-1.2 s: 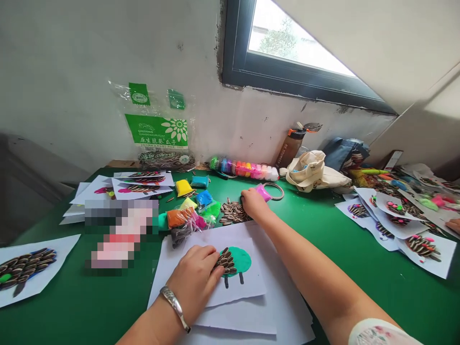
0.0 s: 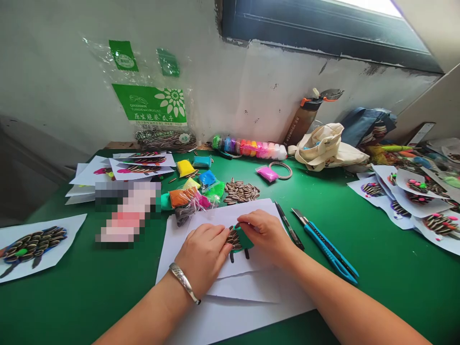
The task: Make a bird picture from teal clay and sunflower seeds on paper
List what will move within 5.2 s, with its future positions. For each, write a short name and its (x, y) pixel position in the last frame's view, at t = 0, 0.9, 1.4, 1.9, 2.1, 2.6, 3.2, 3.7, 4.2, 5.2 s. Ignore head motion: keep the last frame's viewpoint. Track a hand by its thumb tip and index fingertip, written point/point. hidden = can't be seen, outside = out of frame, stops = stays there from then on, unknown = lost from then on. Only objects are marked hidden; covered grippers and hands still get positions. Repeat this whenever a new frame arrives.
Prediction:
striped sunflower seed: hidden hidden hidden hidden hidden (241, 198) (241, 226) (239, 230) stops
right hand: (243, 223)/(235, 222) (240, 224)/(234, 230) (245, 224)/(242, 232) (249, 219)/(246, 228) (256, 202)/(249, 206) (246, 198)/(243, 203) (246, 227)/(243, 232) (247, 226)/(240, 230) (244, 225)/(241, 230) (244, 228)/(243, 235)

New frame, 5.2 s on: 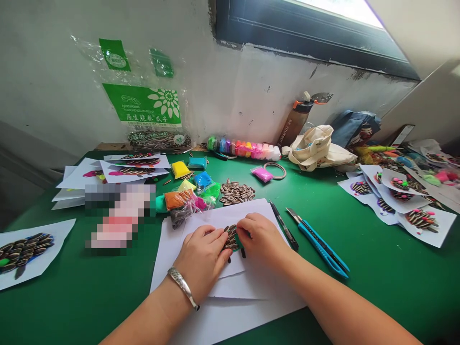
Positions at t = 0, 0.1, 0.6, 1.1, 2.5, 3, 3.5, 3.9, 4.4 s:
striped sunflower seed: hidden hidden hidden (232, 190) (235, 236) (238, 236) (236, 237) stops
right hand: (240, 229)/(239, 236) (244, 225)/(241, 231) (247, 191)/(244, 197) (234, 192)/(235, 197) (240, 233)/(235, 240) (247, 231)/(245, 237) (241, 235)/(244, 243) (240, 235)/(243, 243) (236, 196)/(236, 203)

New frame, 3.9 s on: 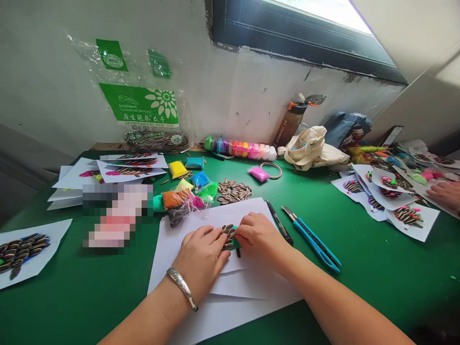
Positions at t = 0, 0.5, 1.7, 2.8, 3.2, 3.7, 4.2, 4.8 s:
striped sunflower seed: hidden hidden hidden hidden (233, 184) (238, 240) (235, 239) (233, 239)
left hand: (225, 250)/(229, 238) (223, 253)/(229, 238) (225, 253)/(229, 239) (226, 252)/(224, 249) (211, 237)/(217, 236) (223, 246)/(223, 241) (225, 246)/(226, 235) (221, 245)/(225, 236)
right hand: (237, 234)/(241, 241) (233, 196)/(233, 203) (221, 192)/(221, 195) (222, 192)/(223, 195) (238, 188)/(234, 187) (246, 240)/(238, 242) (242, 240)/(234, 242) (239, 240)/(233, 246)

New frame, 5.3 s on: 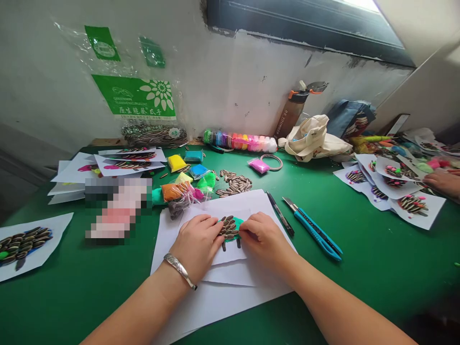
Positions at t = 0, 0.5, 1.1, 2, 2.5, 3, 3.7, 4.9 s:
striped sunflower seed: hidden hidden hidden hidden (246, 228) (236, 233) stops
left hand: (221, 235)/(226, 225) (219, 231)/(223, 223) (214, 233)/(218, 233) (212, 231)/(215, 234) (218, 231)/(221, 224) (223, 239)/(226, 223) stops
right hand: (245, 230)/(240, 236) (247, 225)/(244, 228) (253, 218)/(246, 217) (220, 189)/(221, 194) (250, 229)/(245, 233) (243, 237)/(237, 239) (246, 232)/(240, 237) (242, 235)/(236, 237)

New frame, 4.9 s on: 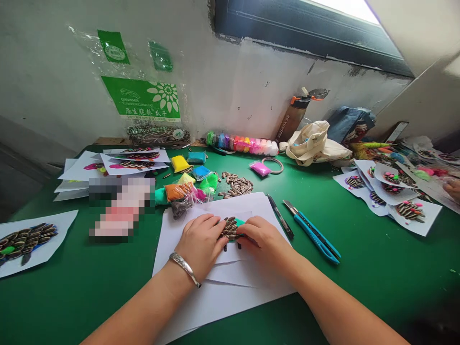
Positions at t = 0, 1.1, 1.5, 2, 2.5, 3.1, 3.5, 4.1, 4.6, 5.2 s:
striped sunflower seed: hidden hidden hidden hidden hidden hidden hidden (240, 201) (240, 218) (238, 219)
right hand: (243, 236)/(237, 238) (248, 241)/(241, 245) (245, 252)/(233, 248) (253, 246)/(235, 245) (257, 239)/(249, 245) (253, 206)/(245, 211) (223, 197)/(222, 200) (247, 207)/(238, 205) (247, 216)/(239, 217) (245, 219)/(239, 223)

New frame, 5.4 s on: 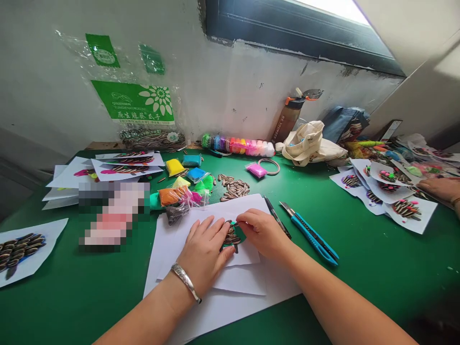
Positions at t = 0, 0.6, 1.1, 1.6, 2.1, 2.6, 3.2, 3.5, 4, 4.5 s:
striped sunflower seed: hidden hidden hidden hidden hidden (224, 191) (234, 226) (232, 227) stops
right hand: (242, 222)/(234, 224) (240, 221)/(235, 224) (241, 222)/(235, 221) (244, 221)/(239, 226) (229, 201)/(227, 205) (231, 198)/(225, 201) (237, 227)/(233, 227) (237, 226)/(234, 227) (237, 226)/(234, 226) (242, 224)/(239, 228)

